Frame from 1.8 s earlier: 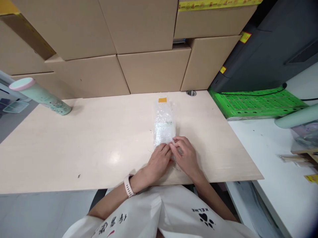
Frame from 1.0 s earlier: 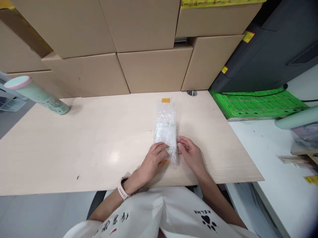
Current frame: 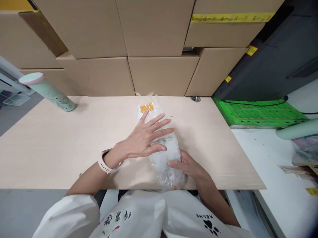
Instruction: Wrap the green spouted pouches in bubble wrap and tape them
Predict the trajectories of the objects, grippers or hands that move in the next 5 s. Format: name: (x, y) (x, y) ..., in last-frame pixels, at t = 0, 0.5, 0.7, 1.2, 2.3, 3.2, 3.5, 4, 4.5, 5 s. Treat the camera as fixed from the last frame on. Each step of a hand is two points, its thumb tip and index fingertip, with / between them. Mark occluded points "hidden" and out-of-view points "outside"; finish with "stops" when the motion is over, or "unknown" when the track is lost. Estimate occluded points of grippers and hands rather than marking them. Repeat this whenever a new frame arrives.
clear bubble wrap sheet with orange tape: (162, 145) (169, 154) (168, 152) (159, 143) (157, 132) (156, 135) (160, 134) (166, 127) (179, 115) (181, 125)
green and white spouted pouch: (165, 148) (169, 145) (168, 144) (158, 136) (157, 130) (156, 132) (159, 132) (151, 135) (147, 130) (152, 129)
left hand: (167, 150)/(176, 130) (164, 165)/(163, 125) (164, 154)/(162, 128) (152, 132)/(153, 126) (160, 147)/(159, 126) (150, 137)/(150, 127) (154, 138)/(151, 127) (154, 135)/(141, 120) (146, 139)/(143, 122) (163, 146)/(164, 138)
right hand: (168, 163)/(163, 154) (173, 156)/(167, 151) (168, 153)/(167, 150) (163, 133)/(166, 117) (156, 141)/(158, 123) (159, 140)/(162, 124) (172, 126)/(169, 126) (188, 121)/(185, 121) (213, 116)/(211, 116) (183, 128)/(177, 124)

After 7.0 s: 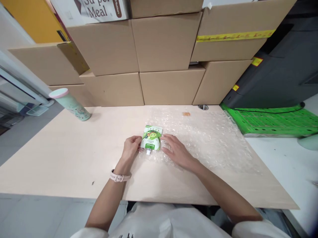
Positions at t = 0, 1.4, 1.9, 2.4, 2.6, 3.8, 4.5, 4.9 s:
clear bubble wrap sheet with orange tape: (195, 140) (201, 137) (196, 135) (192, 134) (195, 136) (194, 135) (181, 138) (184, 139)
green and white spouted pouch: (152, 138) (168, 134) (167, 133) (166, 134) (171, 138) (177, 138) (177, 139) (181, 143)
left hand: (143, 138)/(143, 139) (175, 143)/(175, 144) (176, 139)/(176, 142) (177, 141)/(174, 132) (171, 137)/(170, 132) (188, 157)/(193, 150) (193, 162)/(193, 151) (194, 172)/(195, 169)
right hand: (163, 147)/(159, 139) (174, 131)/(174, 140) (175, 133)/(172, 131) (175, 136)/(172, 133) (177, 137)/(172, 134) (191, 137)/(187, 138) (181, 150)/(179, 152) (190, 141)/(187, 141)

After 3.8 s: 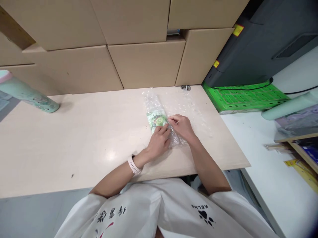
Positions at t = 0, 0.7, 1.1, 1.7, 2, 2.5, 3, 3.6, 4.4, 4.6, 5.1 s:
clear bubble wrap sheet with orange tape: (174, 118) (160, 122) (164, 123) (172, 132) (171, 133) (165, 128) (151, 118) (155, 133) (157, 133) (156, 135) (154, 126)
green and white spouted pouch: (158, 122) (156, 123) (161, 127) (167, 130) (167, 133) (158, 132) (154, 127) (156, 135) (155, 126) (155, 128) (152, 122)
left hand: (168, 138)/(173, 132) (170, 143)/(170, 133) (173, 152)/(173, 149) (163, 136)/(165, 132) (164, 129)/(163, 127) (158, 128)/(158, 119) (154, 122)/(153, 120) (135, 125)/(153, 113) (149, 124)/(149, 120) (148, 123)/(152, 121) (162, 137)/(159, 119)
right hand: (171, 120)/(167, 121) (161, 133)/(159, 136) (170, 124)/(168, 124) (173, 131)/(179, 132) (172, 132)/(178, 132) (179, 113)/(179, 118) (157, 130)/(154, 126) (162, 140)/(157, 135) (156, 125)/(161, 122) (160, 124)/(161, 112) (160, 121)/(162, 108)

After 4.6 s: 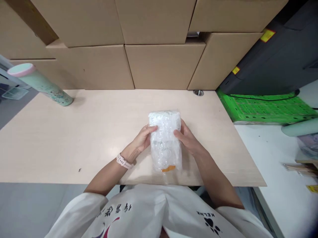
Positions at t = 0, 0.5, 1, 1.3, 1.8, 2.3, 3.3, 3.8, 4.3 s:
clear bubble wrap sheet with orange tape: (165, 140) (163, 130) (164, 131) (164, 132) (167, 131) (171, 126) (189, 123) (189, 128) (190, 130)
green and white spouted pouch: (165, 132) (161, 125) (162, 126) (163, 126) (165, 127) (162, 128) (155, 126) stops
left hand: (158, 127)/(162, 125) (170, 141)/(169, 123) (166, 136)/(163, 118) (152, 128)/(152, 123) (159, 134)/(160, 126) (152, 124)/(159, 119) (150, 129)/(151, 119) (156, 137)/(160, 125) (163, 138)/(162, 133)
right hand: (171, 129)/(172, 116) (169, 125)/(173, 112) (173, 126)/(174, 113) (173, 126)/(180, 115) (171, 125)/(176, 117) (176, 125)/(175, 124) (244, 118)/(251, 112) (166, 136)/(164, 136) (166, 135)/(165, 136)

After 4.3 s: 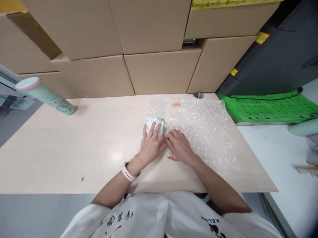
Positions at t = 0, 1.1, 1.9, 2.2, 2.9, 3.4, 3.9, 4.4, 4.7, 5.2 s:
clear bubble wrap sheet with orange tape: (192, 134) (194, 132) (193, 132) (192, 131) (194, 129) (197, 126) (196, 124) (196, 125) (183, 125) (178, 122)
green and white spouted pouch: (155, 129) (143, 130) (150, 136) (152, 137) (158, 137) (171, 136) stops
left hand: (165, 143)/(164, 138) (135, 128)/(131, 121) (136, 131)/(138, 128) (138, 132)/(140, 133) (150, 132)/(152, 132) (173, 157)/(177, 145) (171, 158)/(179, 151) (165, 143)/(163, 134) (175, 156)/(175, 141) (174, 153)/(177, 143)
right hand: (168, 139)/(167, 141) (156, 133)/(157, 126) (153, 134)/(154, 138) (155, 136)/(157, 138) (162, 138)/(159, 139) (181, 132)/(177, 134) (176, 131)/(177, 135) (179, 131)/(177, 130) (169, 138)/(170, 141) (179, 135)/(177, 137)

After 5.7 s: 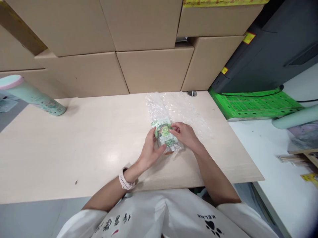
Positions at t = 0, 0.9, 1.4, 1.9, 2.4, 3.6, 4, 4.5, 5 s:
clear bubble wrap sheet with orange tape: (174, 120) (163, 119) (165, 120) (168, 121) (169, 120) (150, 135) (159, 151) (161, 136) (161, 134)
green and white spouted pouch: (165, 132) (165, 127) (167, 129) (167, 129) (168, 129) (156, 140) (157, 147) (160, 131) (161, 130)
left hand: (165, 144)/(156, 127) (169, 147)/(173, 132) (173, 145)/(175, 134) (166, 146)/(171, 138) (161, 144)/(172, 135) (162, 148)/(165, 129) (142, 133)/(157, 124) (159, 144)/(157, 123) (154, 129)/(153, 122)
right hand: (171, 131)/(170, 129) (172, 137)/(173, 138) (184, 126)/(188, 130) (174, 135)/(183, 140) (170, 138)/(169, 140) (161, 151)/(159, 151) (167, 156)/(164, 154) (165, 137)/(161, 134) (165, 132)/(169, 114)

